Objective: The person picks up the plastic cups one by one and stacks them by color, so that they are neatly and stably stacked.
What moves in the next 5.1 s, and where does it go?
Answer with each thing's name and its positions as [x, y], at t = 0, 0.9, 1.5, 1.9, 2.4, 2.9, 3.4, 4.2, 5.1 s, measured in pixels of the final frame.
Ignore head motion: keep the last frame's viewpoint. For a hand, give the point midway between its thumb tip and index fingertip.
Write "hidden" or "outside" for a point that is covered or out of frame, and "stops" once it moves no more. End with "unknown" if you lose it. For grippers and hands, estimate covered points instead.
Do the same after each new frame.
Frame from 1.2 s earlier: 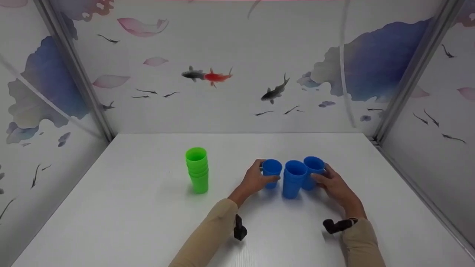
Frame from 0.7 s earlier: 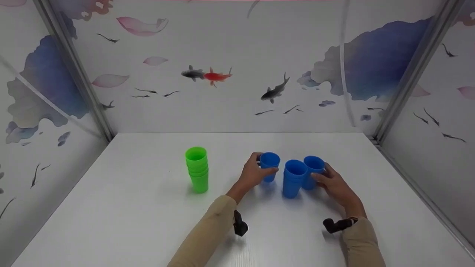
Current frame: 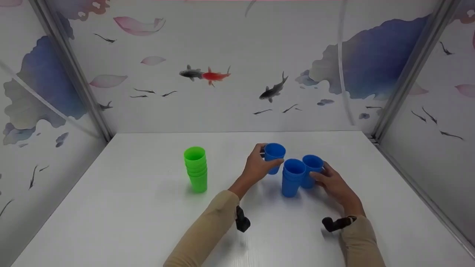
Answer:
single blue plastic cup: [274, 157] [287, 142] [296, 150] [297, 153] [296, 161] [294, 166] [294, 169] [295, 166] [307, 135]
stack of two blue plastic cups: [292, 179] [292, 179] [292, 179] [292, 179] [292, 179] [292, 179] [292, 179] [292, 187] [304, 150]
left hand: [279, 152] [291, 136] [301, 144] [302, 146] [300, 155] [299, 161] [298, 166] [298, 169] [308, 138]

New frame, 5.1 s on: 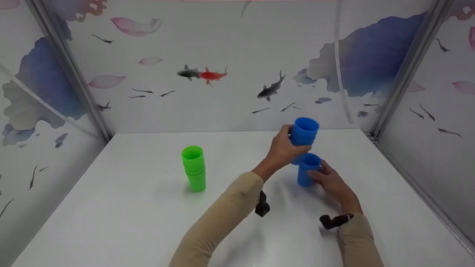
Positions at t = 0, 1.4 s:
single blue plastic cup: [304, 133] [313, 151]
stack of two blue plastic cups: [301, 148] [310, 164]
left hand: [305, 136] [309, 146]

